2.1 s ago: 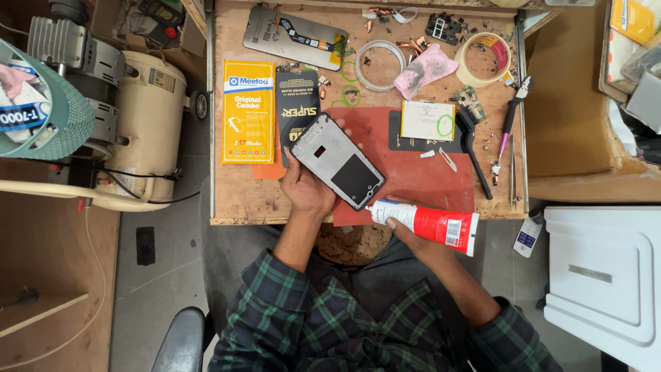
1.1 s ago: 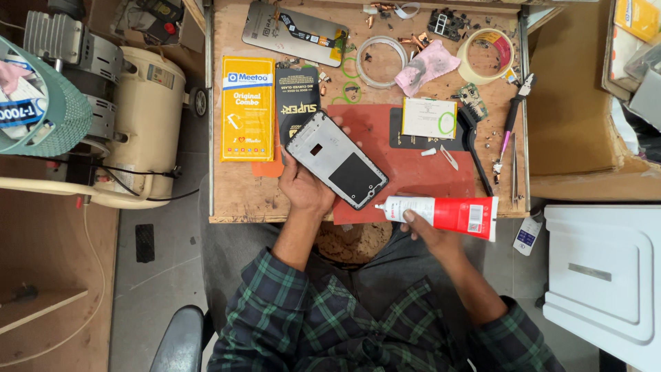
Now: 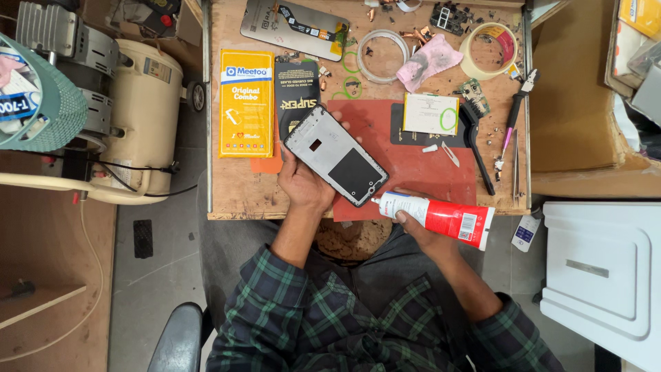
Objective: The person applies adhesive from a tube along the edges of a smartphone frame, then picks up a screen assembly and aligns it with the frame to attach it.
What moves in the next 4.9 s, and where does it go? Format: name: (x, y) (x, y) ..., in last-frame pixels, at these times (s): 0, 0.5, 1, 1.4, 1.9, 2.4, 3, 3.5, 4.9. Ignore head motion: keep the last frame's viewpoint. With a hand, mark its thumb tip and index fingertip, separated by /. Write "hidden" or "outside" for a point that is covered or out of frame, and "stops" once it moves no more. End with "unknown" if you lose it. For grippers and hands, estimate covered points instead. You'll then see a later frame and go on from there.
silver and black smartphone frame: (336, 156) (336, 156) (292, 152) (294, 170) (330, 193) (323, 192) (323, 192) (321, 192) (328, 193)
red and white adhesive tube: (434, 216) (452, 206) (503, 161) (333, 139) (333, 143) stops
small white tube cap: (430, 149) (430, 149) (430, 149) (430, 149) (419, 151) (401, 170) (394, 165) (392, 166) (383, 162)
left hand: (278, 142)/(321, 111) (277, 142)/(318, 111) (230, 143)/(259, 103) (235, 137)/(290, 113) (307, 142)/(354, 133) (301, 144)/(347, 135) (302, 144)/(346, 135) (300, 143)/(347, 135) (307, 140)/(352, 135)
right hand: (398, 213)/(399, 192) (426, 200)/(414, 188) (452, 177)/(453, 142) (351, 169)/(356, 130) (416, 155)/(415, 146) (401, 165)/(401, 165) (396, 171)/(395, 162) (395, 171)/(395, 163) (385, 164)/(389, 163)

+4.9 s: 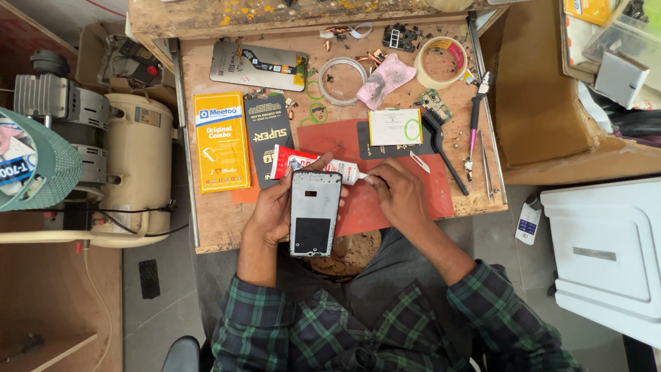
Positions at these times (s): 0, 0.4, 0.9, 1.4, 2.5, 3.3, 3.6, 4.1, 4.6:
silver and black smartphone frame: (314, 213) (315, 213) (310, 216) (307, 190) (310, 192) (309, 188) (319, 189) (356, 191) (385, 206)
red and white adhesive tube: (315, 166) (316, 167) (328, 165) (450, 55) (437, 53) stops
small white tube cap: (364, 176) (365, 175) (375, 171) (484, 87) (468, 88) stops
left hand: (286, 166)/(331, 154) (289, 165)/(333, 154) (274, 170)/(326, 150) (257, 157)/(302, 132) (264, 158)/(305, 141) (259, 160)/(298, 137) (257, 180)/(286, 138) (261, 195)/(304, 155) (330, 181)/(392, 175)
right hand: (368, 178)/(372, 176) (368, 180)/(374, 175) (384, 171)/(380, 165) (484, 91)/(485, 91) outside (441, 106)/(446, 88) (371, 229)/(364, 198) (390, 199)/(393, 164) (398, 183)/(411, 125)

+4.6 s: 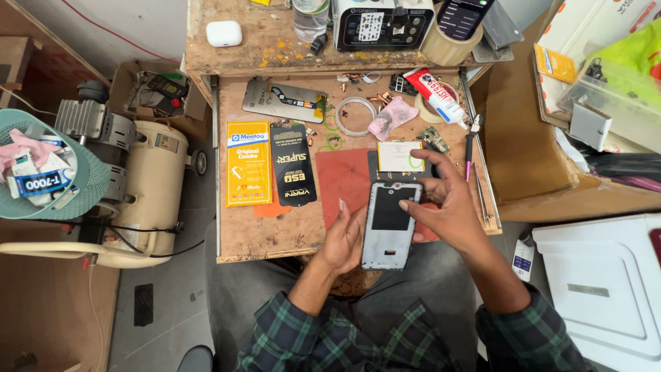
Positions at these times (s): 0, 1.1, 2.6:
silver and black smartphone frame: (390, 225) (337, 202) (340, 201)
left hand: (341, 200)/(396, 198) (296, 184)/(346, 178) (321, 190)/(313, 166)
right hand: (403, 205)/(414, 154) (457, 52)/(481, 9) (461, 47)/(488, 6)

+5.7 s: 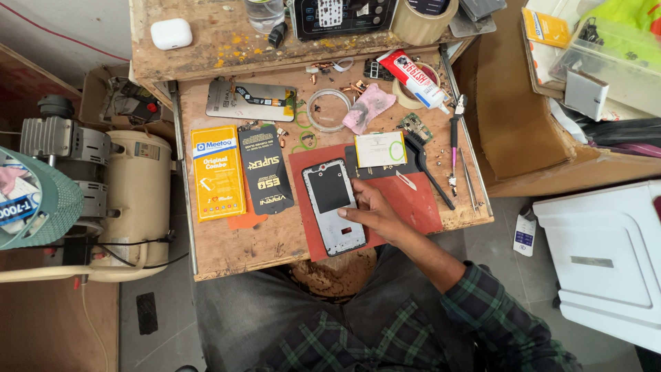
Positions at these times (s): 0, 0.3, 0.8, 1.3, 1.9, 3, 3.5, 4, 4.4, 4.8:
silver and black smartphone frame: (335, 207) (334, 207) (334, 207) (335, 206) (324, 198) (327, 200) (330, 201) (336, 201) (337, 207) (324, 207)
screen assembly with orange flex cable: hidden hidden hidden hidden hidden hidden hidden outside (494, 191) (484, 196)
right hand: (341, 212)/(332, 187) (341, 212)/(333, 187) (340, 212)/(332, 188) (343, 207)/(333, 184) (410, 44)/outside unknown

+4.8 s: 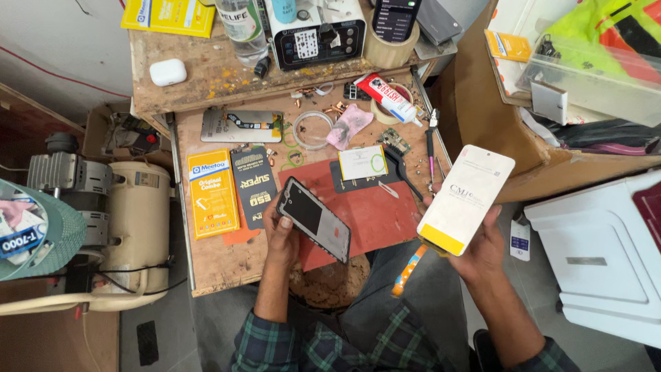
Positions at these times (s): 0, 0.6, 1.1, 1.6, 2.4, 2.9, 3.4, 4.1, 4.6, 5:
silver and black smartphone frame: (315, 220) (314, 218) (307, 218) (341, 228) stops
screen assembly with orange flex cable: (466, 199) (461, 202) (454, 208) (424, 216) (407, 220) (405, 219) (403, 219) (398, 221) (381, 219) (394, 207)
left hand: (290, 219)/(301, 185) (282, 231)/(292, 186) (279, 232)/(285, 183) (326, 244)/(331, 195) (335, 242)/(334, 191) (337, 246)/(334, 192) (337, 245)/(330, 190) stops
right hand: (501, 208)/(456, 180) (458, 227)/(459, 174) (445, 236)/(448, 181) (412, 251)/(419, 191) (398, 252)/(403, 202) (402, 247)/(403, 205) (399, 251)/(403, 201) (391, 255)/(407, 196) (375, 254)/(387, 194) (389, 235)/(399, 183)

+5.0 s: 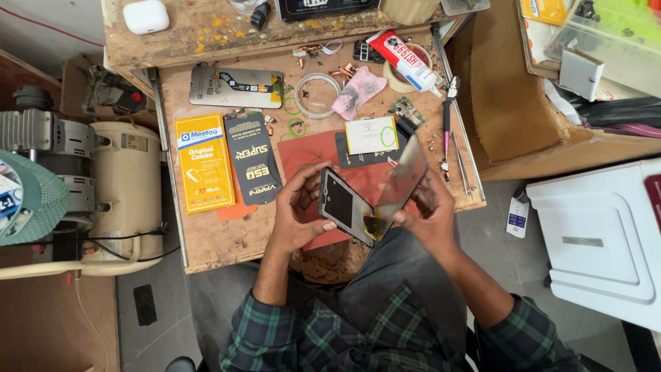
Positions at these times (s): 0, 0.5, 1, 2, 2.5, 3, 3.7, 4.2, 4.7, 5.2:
screen assembly with orange flex cable: (401, 186) (397, 187) (405, 188) (405, 184) (408, 182) (403, 186) (409, 187) (415, 184) (422, 177) (385, 194)
left hand: (337, 224)/(328, 163) (336, 222)/(326, 162) (327, 220)/(322, 160) (332, 224)/(324, 160) (330, 219)/(322, 158) (334, 218)/(323, 159) (327, 224)/(317, 165) (359, 218)/(347, 190) (389, 227)/(381, 223) (370, 233)/(370, 227)
right hand: (394, 215)/(407, 159) (387, 219)/(410, 160) (395, 217)/(412, 165) (396, 202)/(423, 156) (400, 203)/(426, 154) (389, 212)/(418, 160) (396, 219)/(419, 162) (402, 216)/(426, 158) (409, 207)/(430, 159) (376, 228)/(396, 173)

